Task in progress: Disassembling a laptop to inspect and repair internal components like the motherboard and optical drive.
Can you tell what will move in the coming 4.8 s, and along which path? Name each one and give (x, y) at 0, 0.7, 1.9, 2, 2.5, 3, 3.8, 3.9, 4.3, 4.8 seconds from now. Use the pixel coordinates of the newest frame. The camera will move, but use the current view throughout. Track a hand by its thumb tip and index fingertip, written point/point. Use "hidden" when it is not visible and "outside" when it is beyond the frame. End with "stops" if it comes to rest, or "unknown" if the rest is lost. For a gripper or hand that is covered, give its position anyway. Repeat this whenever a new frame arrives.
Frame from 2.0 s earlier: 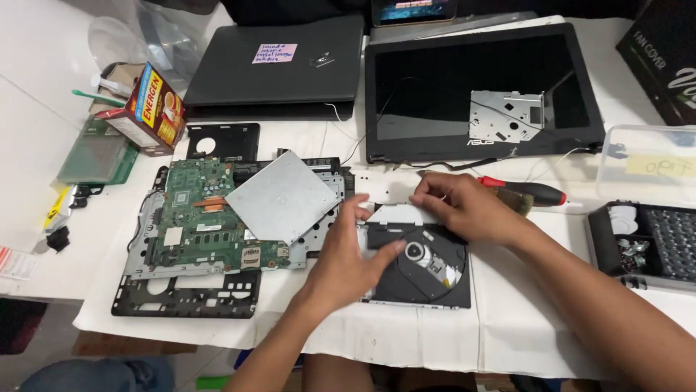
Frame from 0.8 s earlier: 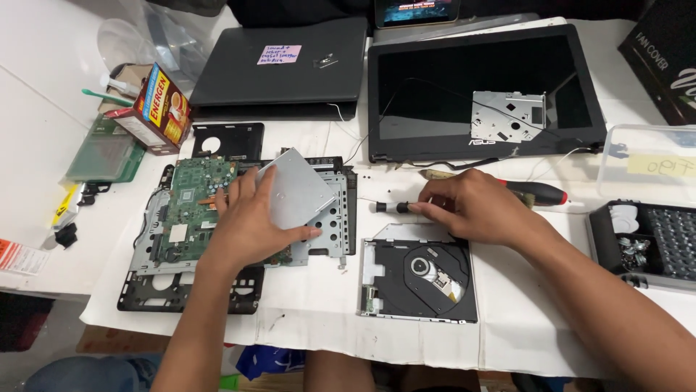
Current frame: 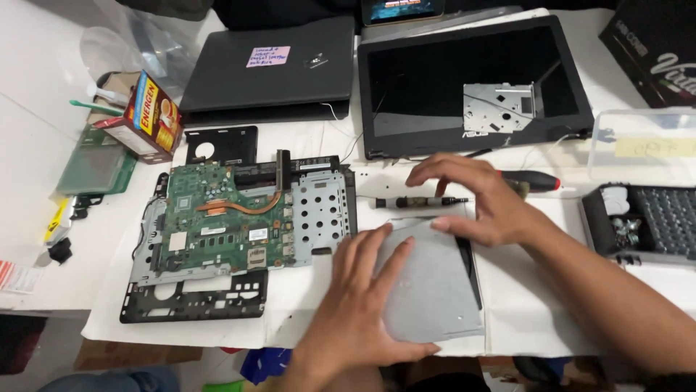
silver metal drive cover plate: (430, 283) (428, 298) (505, 240) (541, 238) (571, 246) (547, 243) (526, 249) stops
black slim optical drive: (465, 267) (465, 267) (417, 269) stops
left hand: (432, 354)/(410, 238) (434, 380)/(389, 268) (392, 284)/(369, 235) (390, 285)/(370, 235) (372, 276)/(372, 242) (386, 331)/(364, 241) (391, 324)/(360, 236) (391, 323)/(361, 235) (390, 320)/(365, 241) (388, 327)/(364, 246)
right hand: (432, 222)/(411, 187) (483, 288)/(488, 249) (547, 245)/(572, 228) (586, 249)/(618, 239) (637, 247)/(644, 233) (581, 229)/(622, 208) (446, 300)/(462, 269) (444, 302)/(458, 269) (440, 296)/(458, 280) (450, 286)/(469, 265)

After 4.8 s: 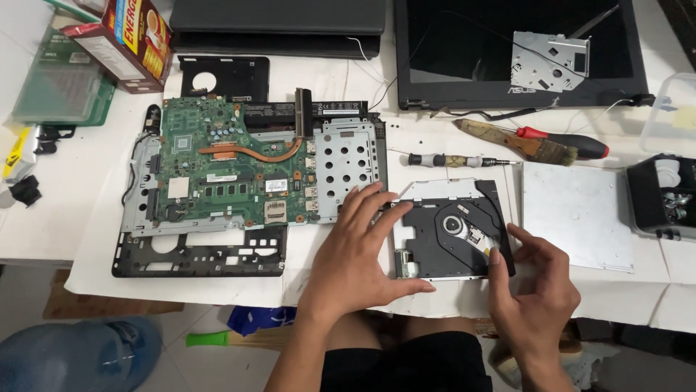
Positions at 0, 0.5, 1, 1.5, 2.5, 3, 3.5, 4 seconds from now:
silver metal drive cover plate: (576, 215) (576, 215) (576, 215) (576, 215) (576, 215) (576, 221) (597, 224) (543, 221)
black slim optical drive: (451, 229) (444, 230) (441, 232) (447, 235) (456, 237) (456, 239) (455, 242) (449, 245)
left hand: (433, 291)/(409, 204) (431, 287)/(408, 204) (430, 287)/(411, 204) (430, 291)/(409, 197) (431, 296)/(409, 221) (433, 297)/(403, 201) (431, 300)/(406, 209) (434, 306)/(404, 204)
right hand: (496, 251)/(520, 231) (493, 258)/(506, 244) (483, 262)/(499, 252) (482, 276)/(497, 261) (550, 274)/(644, 255) (532, 250)/(648, 234) (594, 253)/(687, 255) (600, 224)/(635, 219)

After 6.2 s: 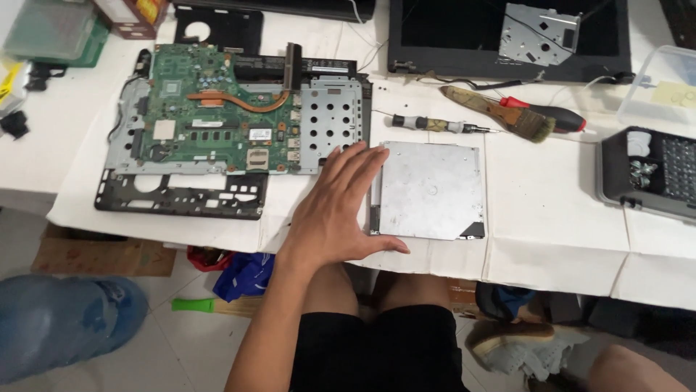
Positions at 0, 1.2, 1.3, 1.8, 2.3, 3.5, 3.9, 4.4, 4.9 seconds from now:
silver metal drive cover plate: (432, 191) (424, 195) (425, 195) (424, 196) (421, 195) (439, 195) (472, 162) (455, 152) (447, 132)
black slim optical drive: (428, 196) (420, 195) (419, 195) (413, 198) (411, 198) (410, 201) (421, 203) (423, 202) (421, 197)
left hand: (406, 262)/(386, 156) (399, 247)/(374, 156) (399, 248)/(376, 158) (398, 252)/(375, 161) (396, 254)/(373, 161) (395, 249)/(374, 160) (397, 236)/(376, 162) (399, 234)/(373, 157) (345, 193)/(345, 159)

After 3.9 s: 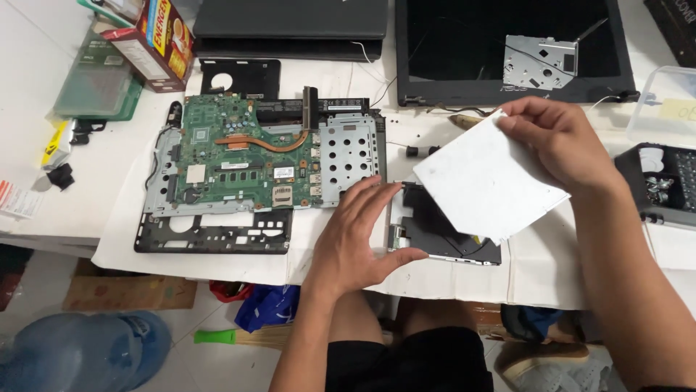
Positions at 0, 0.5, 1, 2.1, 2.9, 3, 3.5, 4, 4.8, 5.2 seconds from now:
silver metal drive cover plate: (489, 180) (472, 171) (463, 152) (545, 174) (445, 207) (438, 213) (450, 210) (446, 209) (446, 213) (446, 215)
left hand: (423, 256)/(397, 185) (425, 253)/(395, 181) (372, 217)/(370, 185) (380, 225)/(376, 199) (415, 278)/(394, 209) (413, 272)/(391, 206) (412, 258)/(393, 214) (414, 262)/(391, 216) (417, 259)/(396, 219) (411, 256)/(399, 213)
right hand: (502, 123)/(497, 121) (505, 123)/(507, 113) (523, 119)/(542, 124) (602, 217)/(623, 242) (494, 245)/(507, 254) (478, 255)/(492, 237) (482, 250)/(494, 225) (481, 259)/(487, 238) (485, 272)/(501, 243) (490, 278)/(504, 248)

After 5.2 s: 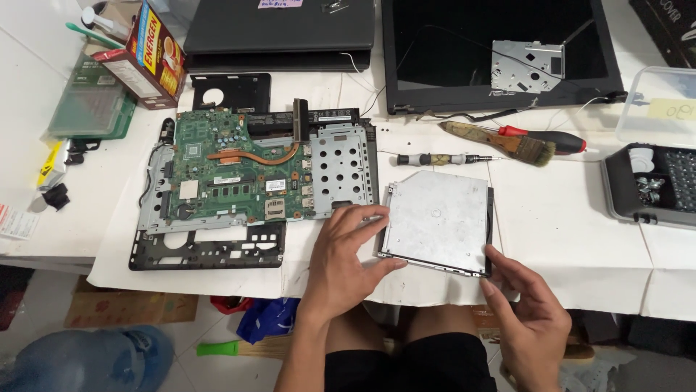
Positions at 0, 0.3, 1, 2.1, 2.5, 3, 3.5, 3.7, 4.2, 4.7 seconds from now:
left hand: (404, 263)/(390, 220) (400, 268)/(393, 231) (411, 260)/(390, 205) (419, 266)/(396, 210) (407, 269)/(383, 213) (411, 271)/(387, 219) (410, 271)/(391, 228) (407, 267)/(392, 229) (411, 265)/(399, 237) (409, 262)/(398, 239)
right hand: (483, 283)/(496, 251) (479, 285)/(487, 260) (464, 282)/(480, 235) (475, 263)/(494, 231) (468, 276)/(481, 212) (471, 269)/(487, 215) (475, 264)/(488, 224) (477, 263)/(491, 225) (478, 260)/(493, 233) (479, 259)/(492, 237)

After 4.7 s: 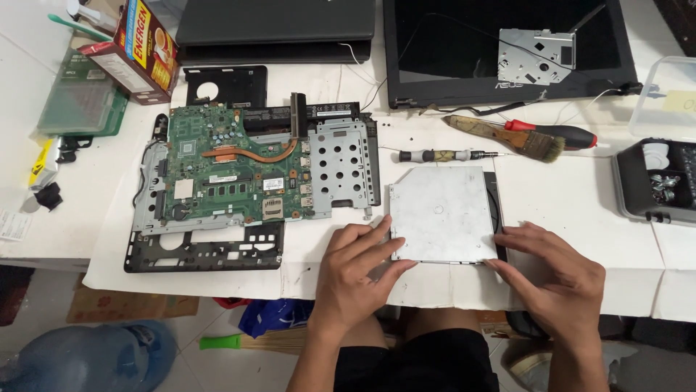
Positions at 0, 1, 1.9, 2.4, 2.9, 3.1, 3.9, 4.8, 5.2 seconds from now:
left hand: (414, 263)/(403, 240) (423, 266)/(397, 207) (413, 268)/(395, 213) (406, 264)/(399, 219) (407, 263)/(402, 223) (408, 264)/(404, 228) (424, 258)/(402, 232) (439, 262)/(408, 233) (438, 238)/(406, 201)
right hand: (488, 261)/(501, 238) (489, 249)/(500, 219) (482, 243)/(493, 224) (480, 245)/(496, 223) (480, 245)/(494, 225) (481, 246)/(494, 224) (481, 244)/(488, 228) (443, 235)/(456, 186) (439, 229)/(441, 193)

